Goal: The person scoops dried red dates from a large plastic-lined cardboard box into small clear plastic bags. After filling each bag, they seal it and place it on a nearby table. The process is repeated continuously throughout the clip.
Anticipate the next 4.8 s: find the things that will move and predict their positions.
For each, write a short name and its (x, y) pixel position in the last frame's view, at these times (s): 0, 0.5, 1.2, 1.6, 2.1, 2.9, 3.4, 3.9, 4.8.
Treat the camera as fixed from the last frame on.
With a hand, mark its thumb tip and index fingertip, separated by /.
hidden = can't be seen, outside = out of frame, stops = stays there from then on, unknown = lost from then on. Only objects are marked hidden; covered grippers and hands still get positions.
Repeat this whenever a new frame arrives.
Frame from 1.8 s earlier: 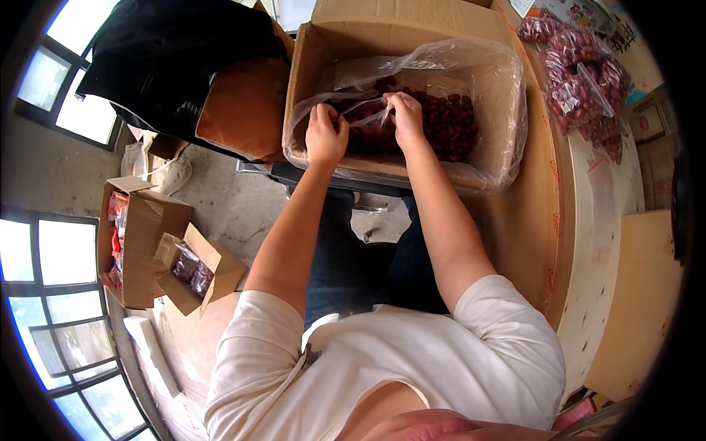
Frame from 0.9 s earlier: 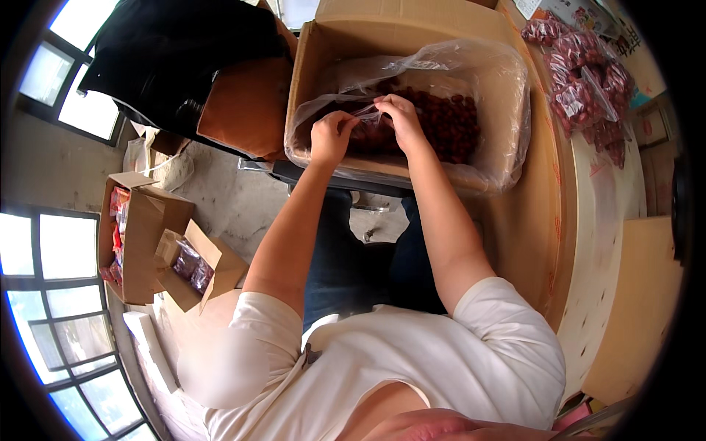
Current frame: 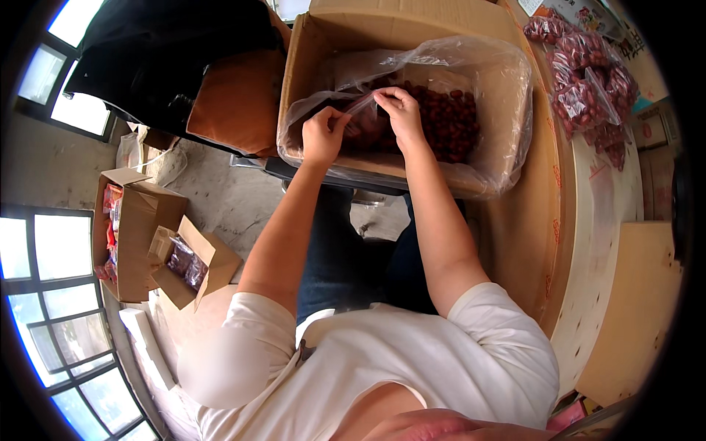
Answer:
right hand: (376, 96)/(376, 95) (377, 96)/(378, 93) (372, 99)/(373, 97) (369, 104)/(372, 99) (366, 109)/(369, 104) (367, 107)/(367, 106) (362, 112)/(363, 110) (367, 107)/(368, 105) (380, 99)/(381, 97)

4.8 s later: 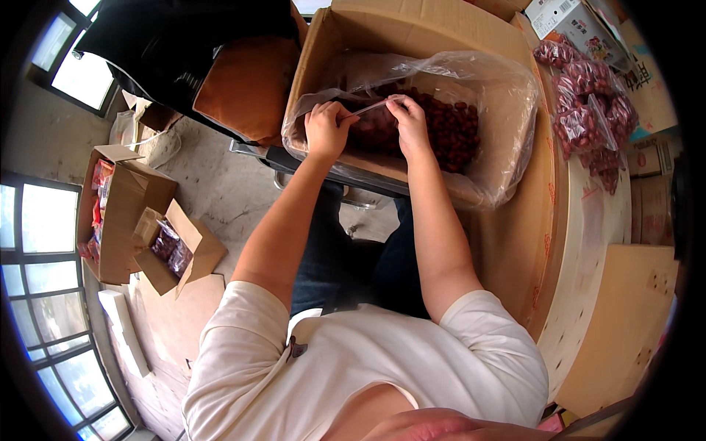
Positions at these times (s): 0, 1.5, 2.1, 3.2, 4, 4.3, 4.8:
clear zip bag full of red dates: (373, 127) (374, 127) (382, 127) (370, 102) hidden (672, 184) (638, 155)
left hand: (355, 118)/(348, 116) (358, 120)/(353, 117) (361, 118)/(351, 112) (326, 102)/(324, 103) (337, 120)/(332, 121) (334, 118)/(330, 118) (331, 125)/(326, 127)
right hand: (388, 101)/(389, 100) (383, 104)/(384, 103) (390, 102)/(389, 104) (355, 128)/(377, 97) (659, 173)/(660, 205) (660, 169)/(663, 194) (621, 158)/(629, 158)

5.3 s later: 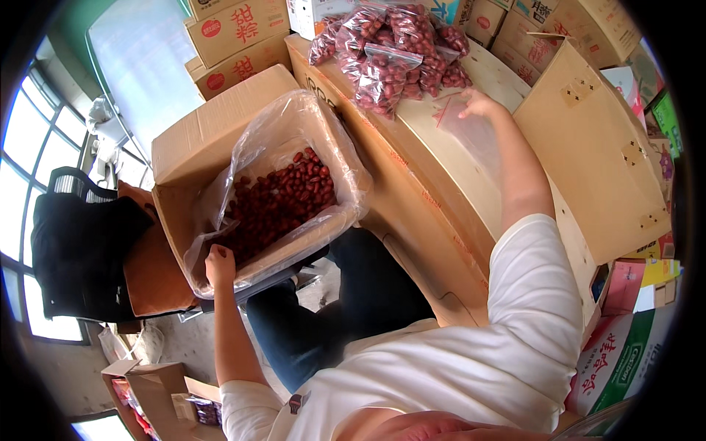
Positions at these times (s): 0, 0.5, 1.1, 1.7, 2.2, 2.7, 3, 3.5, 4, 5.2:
small clear zip bag: (468, 127) (424, 112) (232, 218) (249, 239) (244, 240) (241, 244) (244, 243) (253, 239) (249, 243) (246, 245)
large clear plastic box liner: (285, 190) (285, 190) (285, 190) (285, 190) (285, 190) (285, 190) (285, 190) (285, 190) (276, 187) (256, 195)
left hand: (225, 250)/(223, 252) (229, 246)/(227, 248) (228, 249)/(227, 239) (247, 248)/(235, 238) (237, 248)/(233, 244) (233, 248)/(234, 242) (240, 248)/(240, 244) (240, 246)/(244, 254) stops
right hand: (460, 117)/(460, 95) (427, 86)/(429, 78) (245, 196)/(244, 194) (263, 212)/(262, 210) (258, 226)/(254, 221) (260, 229)/(258, 224) (261, 230)/(259, 224) (259, 211)/(258, 193) (245, 211)/(222, 213) (155, 196)/(158, 194)

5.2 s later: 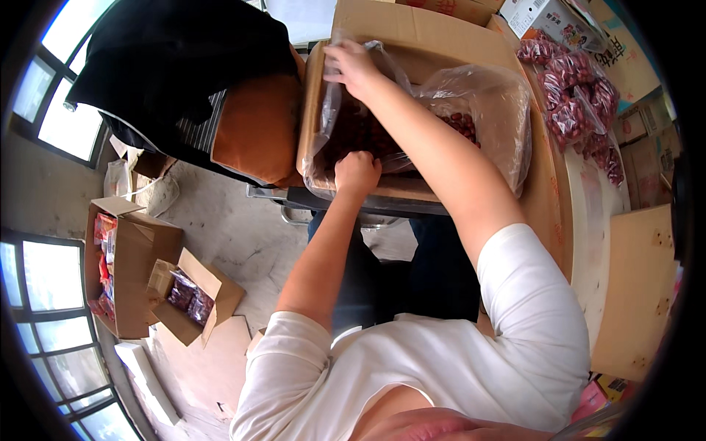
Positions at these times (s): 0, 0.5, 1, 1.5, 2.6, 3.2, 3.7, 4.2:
small clear zip bag: (396, 163) (401, 160) (403, 160) hidden (341, 132) (348, 132) (351, 134) (354, 135)
left hand: (377, 162)/(369, 166) (375, 160)/(367, 165) (375, 159)/(367, 165) (372, 158)/(364, 162) (336, 148)/(316, 126) (342, 150)/(325, 126) (342, 149)/(329, 126) (347, 149)/(333, 126)
right hand: (323, 50)/(324, 51) (350, 83)/(348, 78) (415, 45)/(419, 28) (311, 131)/(311, 108) (380, 163)/(377, 137) (355, 151)/(355, 124) (355, 158)/(356, 133) (357, 164)/(359, 142)

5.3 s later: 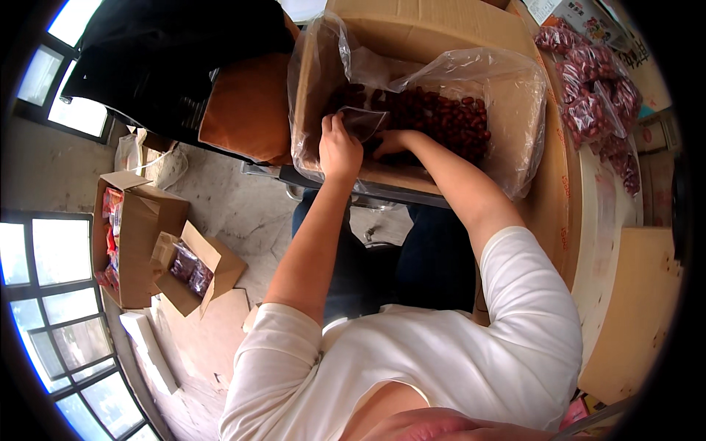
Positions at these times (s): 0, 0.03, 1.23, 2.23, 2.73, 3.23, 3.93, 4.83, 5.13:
small clear zip bag: (364, 123) (363, 124) (350, 106) (359, 126) (364, 139) (369, 134) (364, 127) stops
handful of dried red dates: hidden hidden hidden (410, 132) (361, 121) (369, 120) hidden hidden hidden
left hand: (346, 135)/(343, 115) (346, 135)/(342, 115) (341, 123)/(332, 102) (345, 138)/(340, 115) (351, 136)/(346, 117) (354, 137)/(349, 112) (349, 135)/(340, 108) stops
right hand: (375, 161)/(373, 140) (375, 162)/(373, 141) (381, 169)/(374, 136) (400, 140)/(394, 125) (354, 130)/(348, 120) (354, 126)/(351, 119) (395, 120)/(399, 117) (399, 158)/(405, 131) (400, 156)/(407, 132)

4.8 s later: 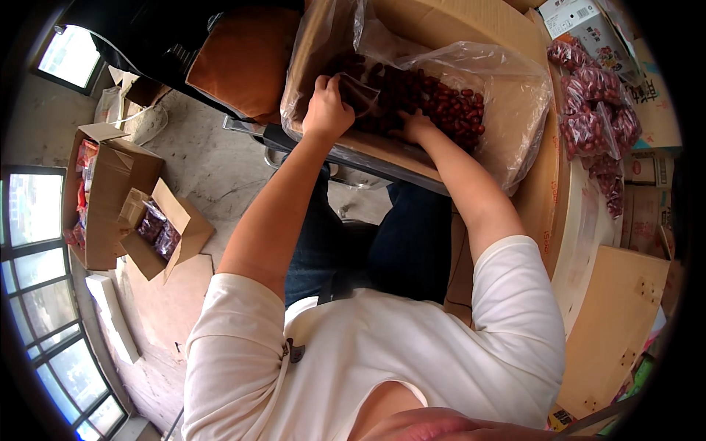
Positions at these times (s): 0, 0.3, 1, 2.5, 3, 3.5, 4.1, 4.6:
handful of dried red dates: hidden hidden hidden (382, 72) (360, 66) (352, 69) hidden hidden
right hand: (389, 136)/(399, 111) (390, 135)/(401, 113) (389, 138)/(399, 123) (370, 77)/(375, 71) (348, 75)/(352, 61) (357, 65)/(348, 58) (421, 117)/(426, 100) (426, 117)/(438, 107)

